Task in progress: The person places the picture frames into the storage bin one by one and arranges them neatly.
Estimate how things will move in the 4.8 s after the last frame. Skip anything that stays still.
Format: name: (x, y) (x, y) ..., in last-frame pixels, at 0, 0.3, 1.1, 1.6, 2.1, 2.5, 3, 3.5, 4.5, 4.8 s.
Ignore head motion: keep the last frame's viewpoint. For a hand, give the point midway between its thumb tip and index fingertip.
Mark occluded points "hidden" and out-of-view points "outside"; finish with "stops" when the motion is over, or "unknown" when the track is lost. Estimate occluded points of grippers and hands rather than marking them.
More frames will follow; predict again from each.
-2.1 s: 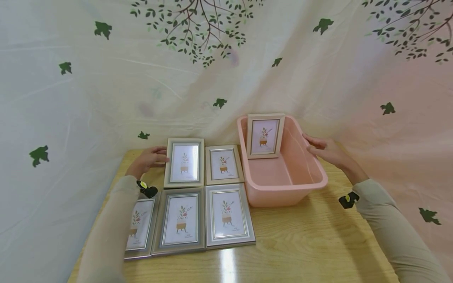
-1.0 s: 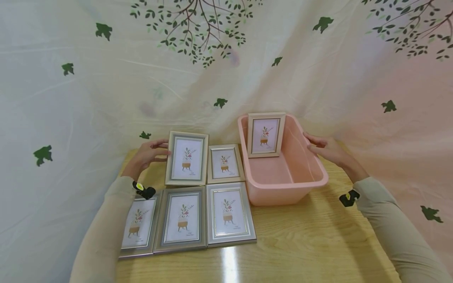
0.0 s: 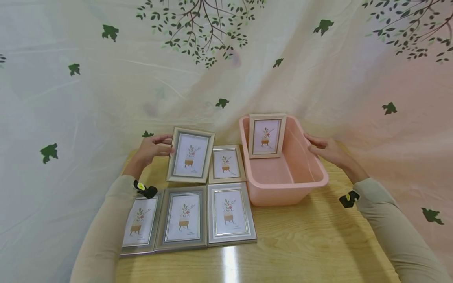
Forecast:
silver-gold picture frame: (191, 155) (190, 153) (195, 144) (194, 137) (198, 125) (207, 121) (214, 118) (218, 113) (254, 102) (261, 105)
left hand: (174, 142) (174, 141) (176, 133) (174, 126) (177, 115) (185, 110) (190, 107) (194, 102) (231, 92) (240, 94)

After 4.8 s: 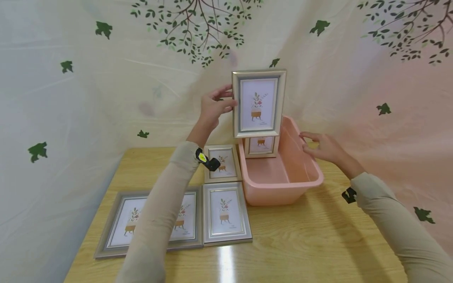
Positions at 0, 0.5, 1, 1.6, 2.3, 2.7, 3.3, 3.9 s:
silver-gold picture frame: (258, 105) (266, 109) (272, 114) (268, 124) (269, 133) (270, 137) (269, 141) (269, 141)
left hand: (236, 93) (246, 98) (253, 104) (252, 113) (257, 124) (261, 127) stops

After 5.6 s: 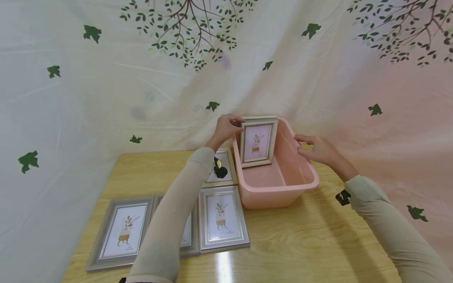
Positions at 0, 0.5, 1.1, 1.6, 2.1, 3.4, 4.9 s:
left hand: (244, 126) (244, 123) (242, 121) (237, 121) (224, 127) (200, 159) (205, 161)

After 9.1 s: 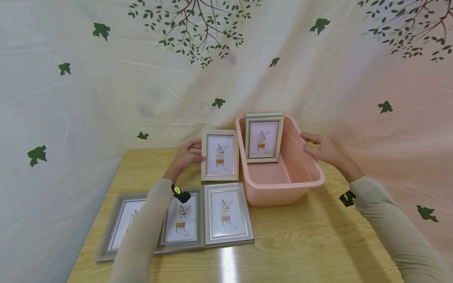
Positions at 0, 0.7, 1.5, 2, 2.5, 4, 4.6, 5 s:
light wood picture frame: (220, 155) (220, 154) (214, 153) (206, 143) (205, 125) (255, 107) (268, 110) (272, 113)
left hand: (205, 151) (205, 150) (198, 147) (189, 139) (186, 123) (234, 102) (247, 105) (252, 107)

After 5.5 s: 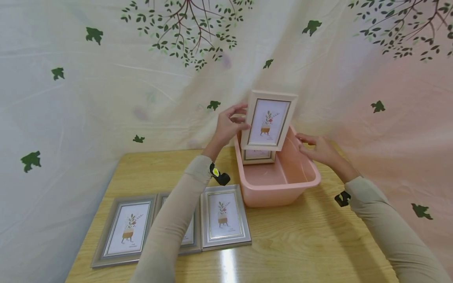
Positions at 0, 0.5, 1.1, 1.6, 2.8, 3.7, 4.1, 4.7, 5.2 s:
light wood picture frame: (268, 121) (267, 128) (267, 135) (268, 138) (265, 140) (264, 146) stops
left hand: (250, 115) (250, 121) (252, 127) (255, 129) (257, 133) (256, 129) (253, 128) stops

